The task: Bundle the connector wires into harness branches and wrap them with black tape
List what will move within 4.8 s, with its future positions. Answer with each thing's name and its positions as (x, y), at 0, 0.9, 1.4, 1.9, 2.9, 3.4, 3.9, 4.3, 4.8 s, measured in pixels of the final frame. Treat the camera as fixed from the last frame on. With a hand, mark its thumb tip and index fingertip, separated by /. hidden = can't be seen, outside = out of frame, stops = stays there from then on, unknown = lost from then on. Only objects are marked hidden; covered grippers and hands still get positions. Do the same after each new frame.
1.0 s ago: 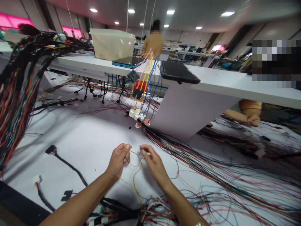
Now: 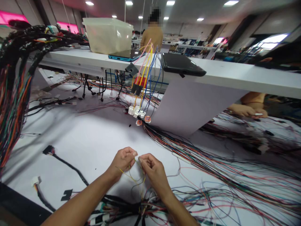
left hand: (138, 151)/(136, 157) (137, 150)/(141, 156) (139, 151)/(142, 158) (136, 148)/(134, 156) (138, 151)/(136, 155) (135, 147)/(136, 153) (140, 153)/(137, 159) (134, 148)/(133, 155) (136, 149)/(133, 157)
right hand: (140, 158)/(139, 161) (138, 157)/(138, 162) (140, 158)/(139, 165) (141, 171)/(139, 174) (138, 156)/(134, 160) (135, 163)/(136, 167) (134, 163)/(136, 168) (138, 157)/(139, 162) (137, 158)/(138, 163)

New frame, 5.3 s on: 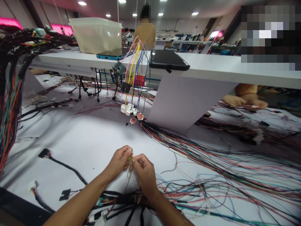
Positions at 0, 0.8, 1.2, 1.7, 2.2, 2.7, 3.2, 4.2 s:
multicolored wire harness with connectors: (138, 198) (138, 198) (143, 204) (141, 207) (145, 214) (145, 216) (146, 207) (142, 204)
left hand: (134, 148)/(130, 157) (134, 148)/(133, 155) (138, 161)/(138, 165) (132, 166)/(135, 157) (145, 176)/(146, 190) (142, 189)/(140, 204) (138, 180)/(134, 195) (139, 181)/(134, 196)
right hand: (132, 158)/(133, 163) (134, 155)/(134, 160) (130, 166)/(127, 164) (137, 178)/(138, 193) (144, 173)/(144, 176) (167, 179)/(163, 179) (208, 197)/(199, 194) (192, 186)/(192, 190)

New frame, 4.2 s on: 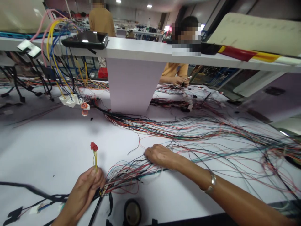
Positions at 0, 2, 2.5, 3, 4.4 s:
multicolored wire harness with connectors: (105, 187) (97, 188) (98, 187) (93, 189) (92, 189)
black tape roll: (133, 212) (131, 215) (118, 195) (106, 175) (83, 179)
left hand: (96, 169)/(94, 184) (96, 163)/(99, 168) (94, 163)/(99, 170) (95, 164)/(99, 174) (87, 162)/(89, 170)
right hand: (149, 154)/(150, 158) outside/(130, 221) unknown

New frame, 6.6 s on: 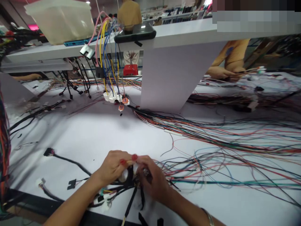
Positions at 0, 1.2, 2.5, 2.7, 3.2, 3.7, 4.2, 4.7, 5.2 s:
multicolored wire harness with connectors: (135, 180) (138, 178) (134, 185) (134, 184) (131, 185) (133, 187) (133, 189) (144, 190) (141, 179)
black tape roll: (125, 175) (135, 162) (143, 149) (147, 148) (145, 143) stops
left hand: (132, 158)/(134, 167) (132, 167)/(137, 171) (127, 170)/(132, 174) (122, 166)/(126, 167) (93, 186)/(100, 183) (100, 196)/(102, 192) (118, 165)/(124, 149) (140, 169)/(140, 184) (117, 155)/(112, 178)
right hand: (140, 171)/(136, 161) (144, 164)/(139, 156) (143, 152)/(137, 145) (139, 161)/(133, 153) (131, 191)/(120, 176) (122, 174)/(126, 177) (111, 159)/(124, 167) (107, 178)/(113, 167) (178, 175)/(167, 165)

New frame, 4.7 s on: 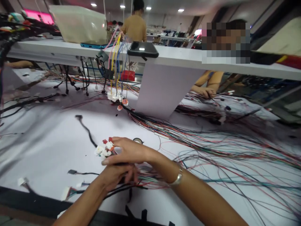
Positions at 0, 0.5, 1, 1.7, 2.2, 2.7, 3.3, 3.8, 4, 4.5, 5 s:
multicolored wire harness with connectors: (136, 177) (132, 173) (129, 171) (132, 169) (131, 168) (128, 170) (126, 171) (126, 172) stops
left hand: (134, 161)/(133, 174) (114, 148)/(107, 170) (113, 145)/(107, 161) (107, 149)/(98, 165) (110, 147)/(98, 164) (112, 149)/(98, 164) (113, 148)/(100, 163) stops
right hand: (106, 166)/(110, 157) (164, 172)/(155, 163) (205, 162)/(212, 171) (209, 174)/(203, 172) (190, 174)/(184, 176) (188, 174)/(182, 176) (171, 175)/(171, 182) (167, 171)/(163, 172) (170, 171)/(168, 175) (177, 172)/(168, 172) (161, 175)/(162, 177)

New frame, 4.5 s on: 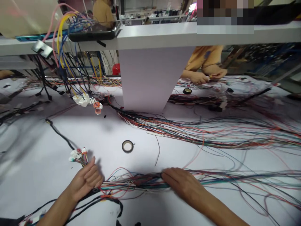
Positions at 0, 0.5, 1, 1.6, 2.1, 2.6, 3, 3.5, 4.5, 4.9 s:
right hand: (170, 178)/(162, 178) (154, 181)/(156, 183) (164, 185)/(164, 194) (169, 179)/(164, 181) (166, 182)/(164, 186) (170, 178)/(168, 184) (169, 181)/(164, 175) (154, 177)/(153, 181) (141, 179)/(139, 183) (145, 172)/(145, 178)

